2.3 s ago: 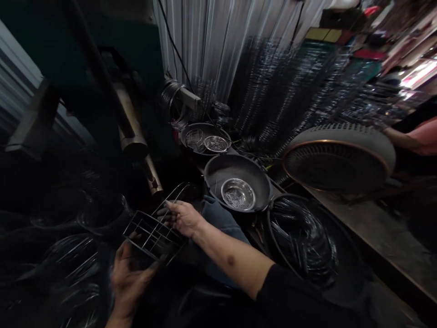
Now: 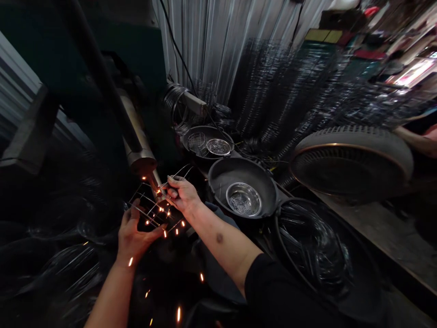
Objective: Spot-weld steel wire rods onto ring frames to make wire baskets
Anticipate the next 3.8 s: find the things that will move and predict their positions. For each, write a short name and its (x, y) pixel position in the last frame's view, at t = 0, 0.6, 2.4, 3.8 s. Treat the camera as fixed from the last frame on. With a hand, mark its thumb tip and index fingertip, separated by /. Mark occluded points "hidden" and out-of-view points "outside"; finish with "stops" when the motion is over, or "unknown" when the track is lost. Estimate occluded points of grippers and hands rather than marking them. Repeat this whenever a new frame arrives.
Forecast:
wire basket frame: (155, 206) (154, 210) (157, 207) (187, 291)
right hand: (164, 175)/(170, 181) (168, 179)/(175, 181) (158, 181)/(165, 181) (172, 205)/(167, 204)

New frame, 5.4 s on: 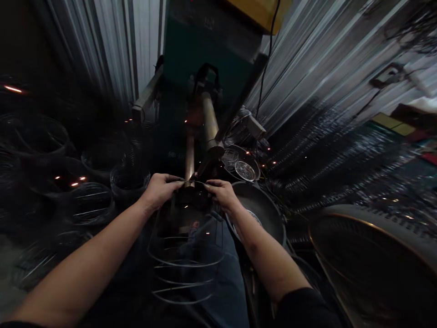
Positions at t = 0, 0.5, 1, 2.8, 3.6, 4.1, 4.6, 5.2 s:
wire basket frame: (186, 244) (190, 240) (190, 239) (159, 254) (170, 231) (177, 218) (173, 209) (178, 198)
short steel wire rod: hidden hidden hidden hidden (255, 225) (217, 218) (202, 201) (201, 184)
left hand: (187, 182)/(184, 182) (187, 177)/(184, 175) (186, 177)/(184, 175) (135, 247)/(136, 248) unknown
right hand: (202, 185)/(203, 183) (202, 177)/(207, 178) (213, 184)/(214, 186) (236, 208)/(238, 207) (253, 224)/(253, 223) (223, 221)/(222, 224) (203, 203)/(203, 205) (201, 187)/(204, 189)

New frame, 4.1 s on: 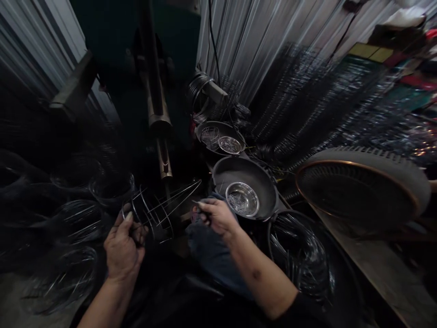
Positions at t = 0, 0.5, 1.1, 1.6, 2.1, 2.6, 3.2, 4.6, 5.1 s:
wire basket frame: (152, 215) (146, 207) (148, 195) (143, 190) (139, 191) (138, 187) (140, 182) (167, 228) (163, 222)
short steel wire rod: (195, 202) (172, 191) (169, 174) (166, 168) (169, 164) (169, 162) (170, 159) hidden hidden
left hand: (136, 212)/(135, 210) (132, 209)/(123, 200) (134, 192)/(131, 192) (132, 185)/(128, 188) (123, 181)/(123, 191) (119, 178)/(118, 190) (121, 174)/(118, 188) (150, 281)/(161, 268) unknown
right hand: (201, 204)/(203, 207) (172, 193)/(176, 195) (169, 177)/(173, 178) (168, 169)/(172, 171) (181, 167)/(180, 159) (178, 164)/(173, 161) (176, 161)/(173, 159) (170, 217)/(174, 217) (233, 200)/(235, 198)

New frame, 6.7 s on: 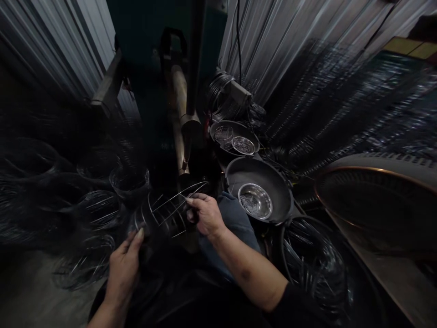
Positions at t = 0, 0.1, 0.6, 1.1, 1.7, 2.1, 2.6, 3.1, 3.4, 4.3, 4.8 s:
wire basket frame: (164, 214) (171, 215) (183, 213) (179, 200) (169, 195) (171, 190) (167, 188) (166, 189) (165, 191) (166, 191) (162, 185)
short steel wire rod: (184, 197) (184, 200) (195, 198) (195, 185) (189, 175) (187, 165) (186, 165) (186, 164) (186, 164) (188, 162) (187, 161)
left hand: (142, 230)/(139, 226) (144, 229)/(137, 220) (186, 211)/(185, 200) (182, 196)/(181, 185) (177, 187)/(177, 176) (177, 176)/(176, 172) (177, 176)/(176, 174) (178, 173)/(175, 174) (181, 172)/(177, 174) (177, 171)/(174, 173) (175, 168)/(174, 166)
right hand: (187, 198)/(189, 200) (187, 202)/(188, 204) (198, 199)/(199, 202) (196, 187)/(197, 191) (190, 177)/(191, 180) (187, 166)/(191, 170) (186, 167)/(190, 170) (186, 165)/(189, 168) (188, 165)/(191, 168) (197, 164)/(197, 157) (194, 160)/(191, 158)

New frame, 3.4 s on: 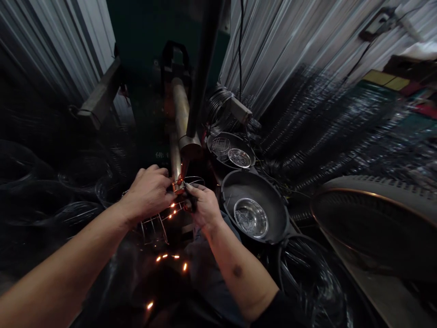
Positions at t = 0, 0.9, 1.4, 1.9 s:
wire basket frame: (157, 213) (158, 212) (154, 204) (155, 205)
left hand: (176, 192)/(172, 193) (172, 190)/(169, 191) (170, 186)/(169, 183) (170, 186)/(168, 184)
right hand: (185, 184)/(188, 187) (194, 181)/(194, 174) (191, 177)/(189, 175) (190, 177)/(190, 178)

